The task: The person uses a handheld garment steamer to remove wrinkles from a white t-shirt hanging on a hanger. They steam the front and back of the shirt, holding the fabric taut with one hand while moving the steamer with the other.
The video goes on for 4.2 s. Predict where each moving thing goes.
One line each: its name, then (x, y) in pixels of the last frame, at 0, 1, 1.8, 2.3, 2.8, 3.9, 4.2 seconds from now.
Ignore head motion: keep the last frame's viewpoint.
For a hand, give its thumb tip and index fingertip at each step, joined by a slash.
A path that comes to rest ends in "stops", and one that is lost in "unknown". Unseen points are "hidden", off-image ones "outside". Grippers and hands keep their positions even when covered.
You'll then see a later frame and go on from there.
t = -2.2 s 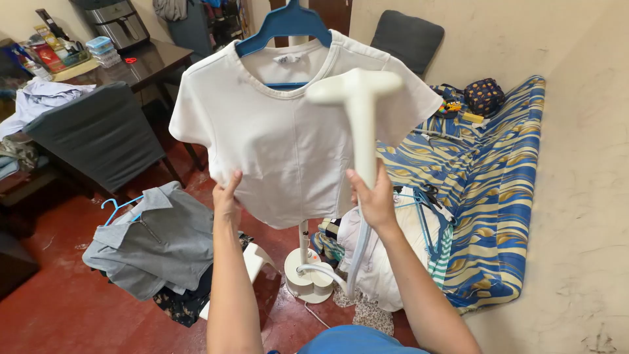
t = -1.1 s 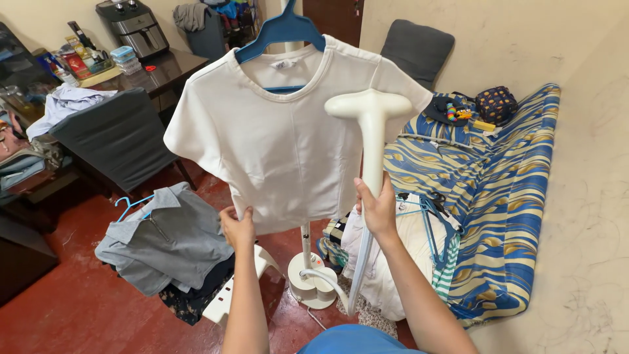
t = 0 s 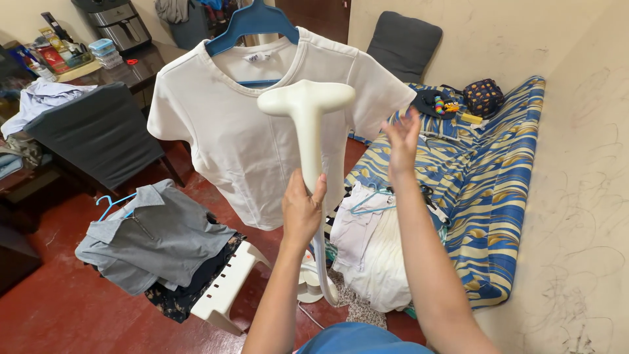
white garment steamer wand: (309, 128) (346, 129) (328, 146) (331, 156) (341, 148) (338, 140) (341, 140)
white t-shirt: (267, 133) (283, 130) stops
left hand: (324, 175)/(313, 178) (354, 177)/(343, 171) (337, 190)/(326, 191) (335, 198)/(325, 195) (344, 192)/(333, 188) (347, 184)/(335, 182) (352, 186)/(341, 184)
right hand: (385, 122)/(410, 107) (423, 126)/(424, 126) (428, 126)/(428, 128) (431, 121)/(426, 120) (428, 122)/(439, 121) (410, 130)/(419, 118) (409, 130)/(418, 116)

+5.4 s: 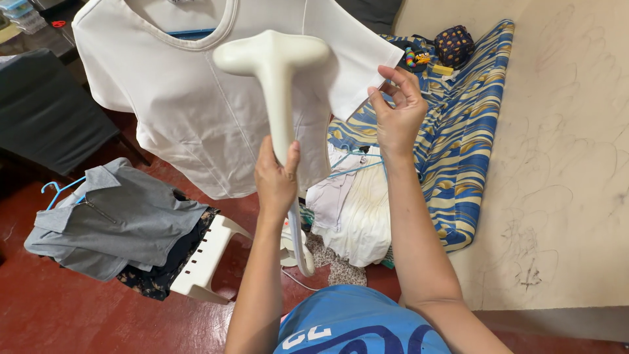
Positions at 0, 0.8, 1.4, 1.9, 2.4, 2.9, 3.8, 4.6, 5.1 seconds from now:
white garment steamer wand: (277, 90) (299, 119) (284, 119) (276, 115) (277, 139) (279, 139) (240, 142) (241, 168) (239, 166)
white t-shirt: (226, 93) (228, 101) (229, 99) (226, 100) (226, 99) (227, 96) (227, 96) (232, 105) (228, 99)
left hand: (298, 141)/(288, 144) (306, 166)/(295, 161) (298, 164)/(288, 165) (293, 159)/(283, 159) (293, 178)/(282, 183) (296, 174)/(286, 180) (243, 207)/(234, 175) (167, 147)/(165, 141) (117, 128)/(125, 111)
right hand: (367, 90)/(379, 69) (367, 91)/(379, 70) (368, 91)/(380, 70) (367, 93)/(378, 73) (369, 93)/(379, 72) (365, 99)/(379, 75) (244, 186)/(246, 179) (228, 208)/(237, 204) (224, 207)/(231, 201)

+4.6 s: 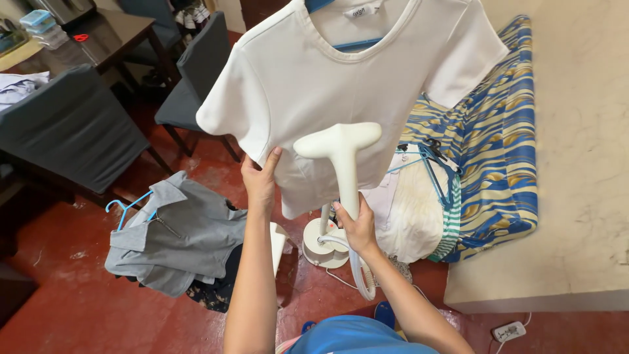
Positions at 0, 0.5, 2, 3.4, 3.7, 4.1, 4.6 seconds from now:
white garment steamer wand: (344, 165) (345, 163) (407, 164) (346, 152) (340, 182) (326, 169) (315, 159)
white t-shirt: (339, 103) (345, 96) (365, 100) (345, 99) (348, 103) (349, 109) (344, 107)
wide dark blue hanger: (324, 4) (324, 4) outside (364, 35) stops
left hand: (278, 149)/(271, 144) (249, 132)/(243, 116) (405, 31)/(404, 14) (294, 172)/(291, 167) (305, 209)/(303, 206) (307, 231)/(306, 225) (305, 235)/(303, 229)
right hand: (336, 205)/(341, 200) (335, 204)/(338, 197) (384, 201)/(386, 194) (340, 197)/(344, 193) (335, 219)/(340, 211) (321, 213)/(328, 207) (312, 206)/(324, 198)

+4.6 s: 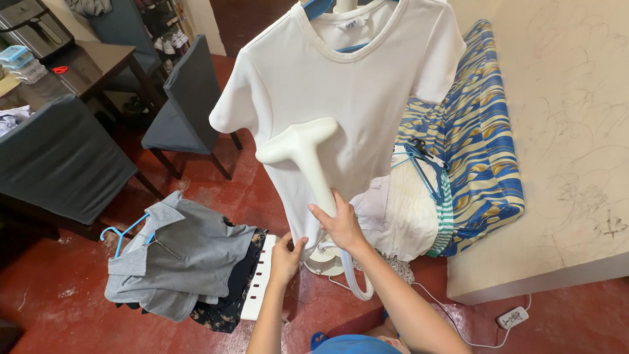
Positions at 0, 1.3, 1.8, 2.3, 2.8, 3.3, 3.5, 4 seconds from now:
white garment steamer wand: (309, 162) (312, 191) (295, 184) (294, 179) (320, 161) (314, 164) (311, 178) (315, 200)
left hand: (306, 239)/(303, 234) (307, 247)/(306, 246) (307, 249)/(305, 250) (308, 251)/(306, 252) (308, 251)/(306, 253) (304, 250)/(303, 251) (303, 249)/(302, 251) (295, 247)/(296, 246)
right hand: (311, 208)/(321, 200) (319, 228)/(327, 220) (308, 223)/(316, 210) (307, 221)/(315, 208) (320, 207)/(329, 199) (317, 209)/(326, 200) (318, 220)/(326, 211) (321, 242)/(327, 229)

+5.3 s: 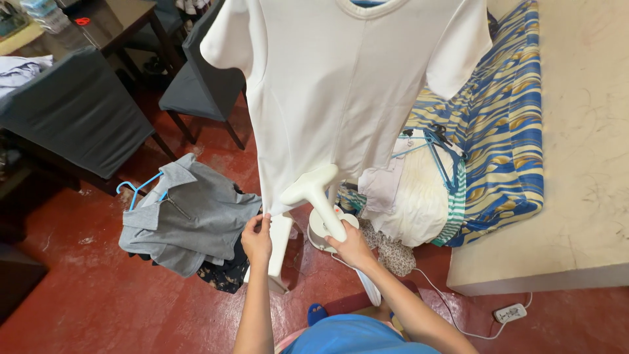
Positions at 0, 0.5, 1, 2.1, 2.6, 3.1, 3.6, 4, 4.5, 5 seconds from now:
white garment steamer wand: (319, 201) (318, 155) (315, 175) (311, 157) (312, 135) (326, 114) (321, 140) (306, 164) (306, 174) (338, 164)
white t-shirt: (336, 88) (337, 89) (335, 88) (345, 87) (347, 88) stops
left hand: (268, 215)/(266, 218) (273, 219)/(270, 221) (269, 217)/(267, 218) (287, 230)/(286, 231) (292, 234)/(293, 235) (293, 233)/(293, 234) (295, 232)/(295, 232) (293, 217)/(295, 220) (329, 204)/(325, 206) (362, 194)/(350, 193)
right hand: (325, 235)/(333, 222) (320, 197)/(328, 190) (317, 214)/(324, 204) (311, 201)/(320, 193) (309, 184)/(321, 177) (319, 165)/(330, 158) (316, 185)/(328, 178) (309, 206)/(319, 197) (321, 233)/(320, 201) (398, 128)/(426, 101)

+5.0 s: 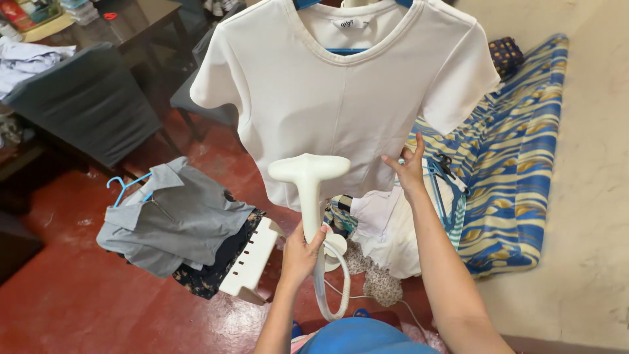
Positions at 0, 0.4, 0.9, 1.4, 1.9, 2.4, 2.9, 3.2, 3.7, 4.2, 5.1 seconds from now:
white garment steamer wand: (309, 192) (321, 192) (321, 184) (325, 201) (323, 179) (338, 201) (349, 164) (345, 203) (347, 155) (349, 193) (350, 203)
white t-shirt: (334, 110) (330, 113) (326, 119) (327, 113) stops
left hand: (326, 226)/(318, 222) (343, 223)/(335, 222) (348, 213)/(334, 212) (343, 225)/(336, 229) (345, 209)/(336, 213) (356, 225)/(349, 228) (368, 195)/(355, 198) (363, 228)/(352, 233) (367, 188)/(357, 194) (368, 220)/(357, 223) (366, 227)/(357, 236)
right hand: (384, 159)/(418, 136) (395, 160)/(399, 164) (392, 189)/(398, 186) (405, 188)/(405, 185) (403, 191)/(404, 189) (403, 191)/(404, 187) stops

